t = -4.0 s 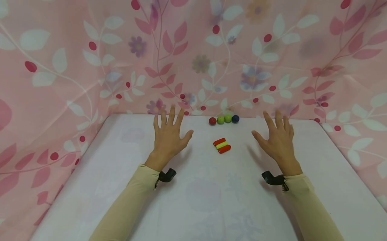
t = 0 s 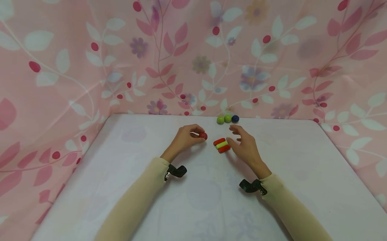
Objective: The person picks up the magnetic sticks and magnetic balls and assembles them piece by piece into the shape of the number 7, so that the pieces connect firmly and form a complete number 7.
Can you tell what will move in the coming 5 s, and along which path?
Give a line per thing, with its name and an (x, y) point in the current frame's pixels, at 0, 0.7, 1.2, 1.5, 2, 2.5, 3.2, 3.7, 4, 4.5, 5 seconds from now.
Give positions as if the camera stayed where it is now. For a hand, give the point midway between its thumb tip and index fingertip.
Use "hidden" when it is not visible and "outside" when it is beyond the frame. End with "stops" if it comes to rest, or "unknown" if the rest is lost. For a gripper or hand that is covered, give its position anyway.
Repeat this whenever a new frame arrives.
red magnetic ball: (203, 137) (195, 151) (196, 155) stops
left hand: (204, 136) (195, 152) (197, 156) stops
right hand: (227, 132) (218, 146) (212, 155) (212, 158) (213, 159) (212, 160) (212, 160) (219, 150) (220, 147) (219, 146) (223, 143)

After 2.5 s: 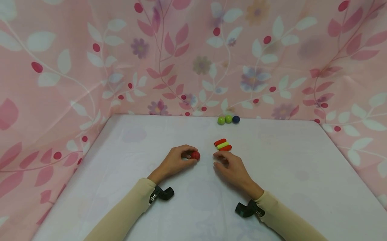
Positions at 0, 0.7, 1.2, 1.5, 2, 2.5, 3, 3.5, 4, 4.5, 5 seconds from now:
yellow-green magnetic stick: (223, 145) (223, 145) (223, 145) (220, 146) (221, 145) (223, 143) (223, 142) (224, 141) (224, 140) (225, 138) (227, 135)
right hand: (213, 161) (212, 160) (219, 150) (221, 147) (219, 147) (224, 143) (223, 143) (223, 142) (225, 139) (227, 138) (230, 134)

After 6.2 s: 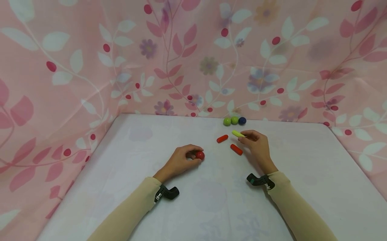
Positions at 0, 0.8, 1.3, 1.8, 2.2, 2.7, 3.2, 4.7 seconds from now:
yellow-green magnetic stick: (238, 135) (237, 138) (236, 141) stops
right hand: (239, 135) (239, 139) (237, 142) (238, 143) (236, 148) (236, 150) (235, 148) (231, 147)

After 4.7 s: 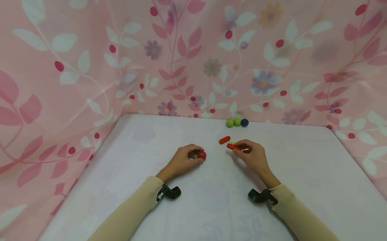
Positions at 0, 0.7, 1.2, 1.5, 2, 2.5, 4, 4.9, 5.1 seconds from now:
red magnetic stick: (234, 147) (223, 150) (220, 151) (218, 152) (216, 154) (214, 154) stops
right hand: (233, 148) (222, 150) (219, 152) (217, 154) (214, 156) stops

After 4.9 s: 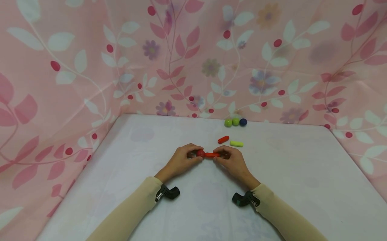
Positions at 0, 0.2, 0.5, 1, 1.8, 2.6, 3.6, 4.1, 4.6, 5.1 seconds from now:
right hand: (213, 156) (213, 156) (216, 154) (216, 155) (215, 154) (215, 153) (224, 145) (233, 134) (240, 127) (245, 122)

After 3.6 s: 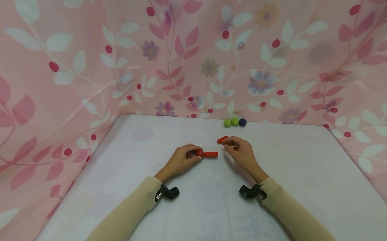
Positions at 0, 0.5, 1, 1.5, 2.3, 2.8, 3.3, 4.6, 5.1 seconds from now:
dark blue magnetic ball: (242, 123) (242, 123) (242, 123) (242, 122) (242, 123) (243, 124) (245, 124) (242, 127) (238, 133)
right hand: (223, 145) (233, 134) (240, 127) (244, 122) (241, 122) (243, 124) (244, 123) (242, 127) (237, 133)

